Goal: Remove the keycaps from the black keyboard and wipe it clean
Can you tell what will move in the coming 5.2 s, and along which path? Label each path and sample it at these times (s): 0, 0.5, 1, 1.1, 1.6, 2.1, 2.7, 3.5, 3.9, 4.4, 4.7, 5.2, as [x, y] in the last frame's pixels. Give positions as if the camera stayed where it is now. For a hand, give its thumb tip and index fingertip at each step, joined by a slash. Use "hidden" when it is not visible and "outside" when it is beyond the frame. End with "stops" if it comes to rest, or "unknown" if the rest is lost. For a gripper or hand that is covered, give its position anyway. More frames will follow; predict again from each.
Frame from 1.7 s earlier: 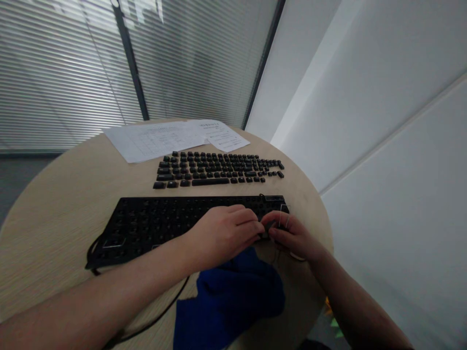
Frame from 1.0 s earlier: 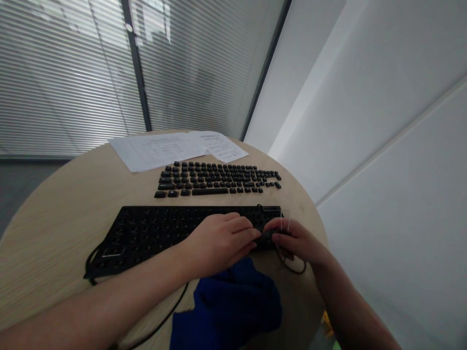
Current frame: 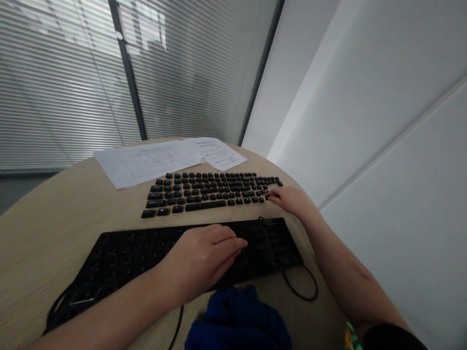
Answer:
wire keycap puller: hidden hidden [303, 207] [301, 231] [298, 244] [297, 246] [297, 259] [303, 252] [298, 252] [294, 261] [293, 259] [307, 260]
small black keycap: hidden hidden hidden hidden hidden hidden hidden [280, 262] [276, 268] [274, 277] [274, 280] [262, 278]
left hand: [236, 248]/[247, 245] [236, 247]/[246, 246] [243, 265]/[249, 262] [242, 269]/[250, 260] [239, 277]/[250, 244] stops
right hand: [270, 198]/[269, 197] [270, 198]/[268, 196] [297, 198]/[291, 206] [297, 216]/[291, 223] [297, 234]/[291, 242] [286, 242]/[286, 251] [283, 258]/[285, 266] [299, 239]/[298, 251] [289, 244]/[292, 253] [283, 254]/[283, 260] [283, 252]/[284, 260] [317, 234]/[300, 263]

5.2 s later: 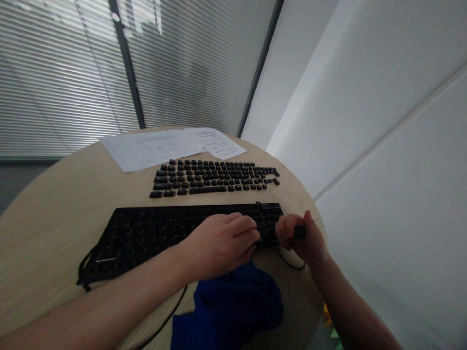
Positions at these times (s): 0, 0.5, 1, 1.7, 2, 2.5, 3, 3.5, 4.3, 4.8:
wire keycap puller: [296, 232] [279, 232] [288, 178] hidden hidden hidden [311, 207] [302, 229] [299, 225] [298, 226]
small black keycap: [258, 244] [257, 233] [278, 178] [270, 186] stops
left hand: [255, 244]/[257, 242] [251, 239]/[253, 237] [234, 224]/[238, 219] [235, 220]/[240, 209] [233, 218]/[239, 207] [229, 217]/[234, 208] [229, 237]/[237, 221] stops
right hand: [306, 211]/[290, 236] [256, 242]/[247, 233] [277, 181]/[277, 178] [271, 187]/[268, 184] [272, 187]/[269, 185] [289, 174]/[282, 173] [317, 202]/[308, 200] [296, 217]/[294, 228] [289, 219]/[286, 228] [287, 221]/[285, 229]

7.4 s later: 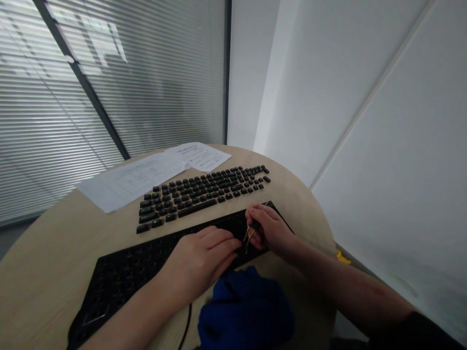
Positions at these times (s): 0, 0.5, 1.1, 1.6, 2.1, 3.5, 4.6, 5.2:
wire keycap puller: [255, 226] [267, 218] [253, 233] [282, 176] [282, 185] hidden [310, 218] [303, 216]
black keycap: [243, 247] [230, 238] [238, 237] [269, 177] [268, 188] stops
left hand: [236, 250]/[242, 245] [222, 238]/[231, 235] [225, 240]/[235, 237] [221, 236]/[229, 232] [219, 237]/[229, 234] [220, 234]/[226, 233] [231, 258]/[233, 228] [231, 266]/[234, 229]
right hand: [247, 211]/[249, 221] [262, 200]/[260, 220] [236, 246]/[236, 240] [270, 181]/[271, 181] [272, 186]/[270, 186] [285, 166]/[277, 169] [306, 212]/[301, 219] [293, 214]/[291, 216]

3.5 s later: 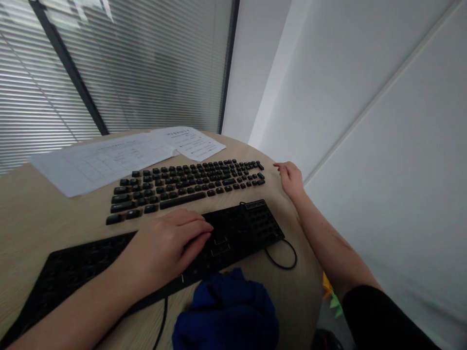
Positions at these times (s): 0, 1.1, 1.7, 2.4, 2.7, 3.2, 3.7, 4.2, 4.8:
wire keycap puller: hidden [301, 222] [294, 219] [293, 226] [299, 224] [302, 223] [300, 223] [297, 229] [243, 263]
black keycap: hidden hidden hidden hidden hidden hidden [281, 232] [271, 226] [217, 230]
left hand: [207, 234]/[213, 232] [216, 259]/[221, 226] [215, 266]/[221, 226] [215, 268]/[221, 227] [215, 269]/[222, 227] [215, 270]/[222, 226] [215, 271]/[222, 228] [219, 264]/[224, 226] [217, 233]/[211, 238]
right hand: [281, 165]/[272, 167] [298, 215]/[292, 222] [285, 215]/[282, 217] [285, 228]/[281, 232] [288, 223]/[285, 229] [292, 219]/[289, 227] [291, 218]/[288, 227] [285, 224]/[283, 231] [230, 257]/[224, 266]

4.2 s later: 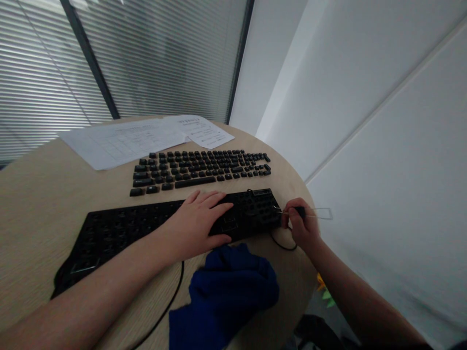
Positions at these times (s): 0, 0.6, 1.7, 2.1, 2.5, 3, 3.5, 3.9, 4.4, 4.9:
wire keycap puller: [299, 212] [250, 230] [265, 219] [253, 231] [289, 166] [283, 174] [280, 175] [281, 174] [285, 174] [282, 177]
black keycap: [275, 210] [226, 206] [225, 210] [230, 213] [280, 164] [274, 173] [270, 172] stops
left hand: [227, 238]/[232, 206] [228, 207]/[223, 212] [229, 215]/[221, 218] [230, 217]/[224, 221] [220, 215]/[224, 212] [220, 216]/[224, 216] [219, 213]/[224, 215] [216, 209]/[219, 211] [180, 172]/[179, 177] [117, 236]/[120, 225]
right hand: [289, 207]/[286, 214] [239, 227]/[235, 232] [249, 209]/[238, 208] [231, 221]/[228, 215] [279, 167]/[279, 166] [275, 175]/[272, 171] [272, 174]/[270, 173] [273, 172]/[271, 169] [279, 170]/[278, 170] [277, 173]/[277, 172]

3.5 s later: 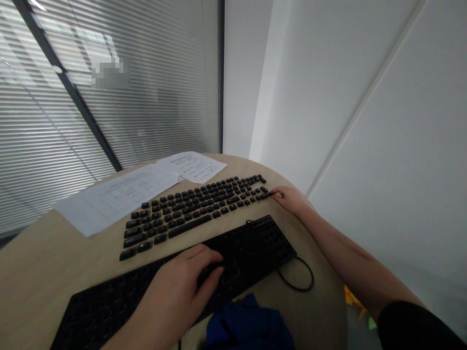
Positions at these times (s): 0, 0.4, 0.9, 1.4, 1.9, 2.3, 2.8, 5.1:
wire keycap puller: [281, 195] [282, 195] [285, 193] [282, 196] [288, 215] [278, 282] [274, 301] [292, 308]
blue cleaning cloth: [248, 327] [248, 327] [248, 327] [248, 327] [248, 327] [248, 327] [256, 347] hidden
left hand: [218, 265]/[224, 265] [213, 261]/[219, 259] [170, 227]/[172, 229] [104, 326]/[111, 303] outside/[121, 340] outside outside outside/[74, 328]
right hand: [273, 196]/[270, 194] [273, 194]/[271, 190] [279, 191]/[278, 190] [278, 194]/[278, 192] [286, 220]/[278, 212] [284, 288]/[269, 284] [276, 305]/[265, 297] unknown

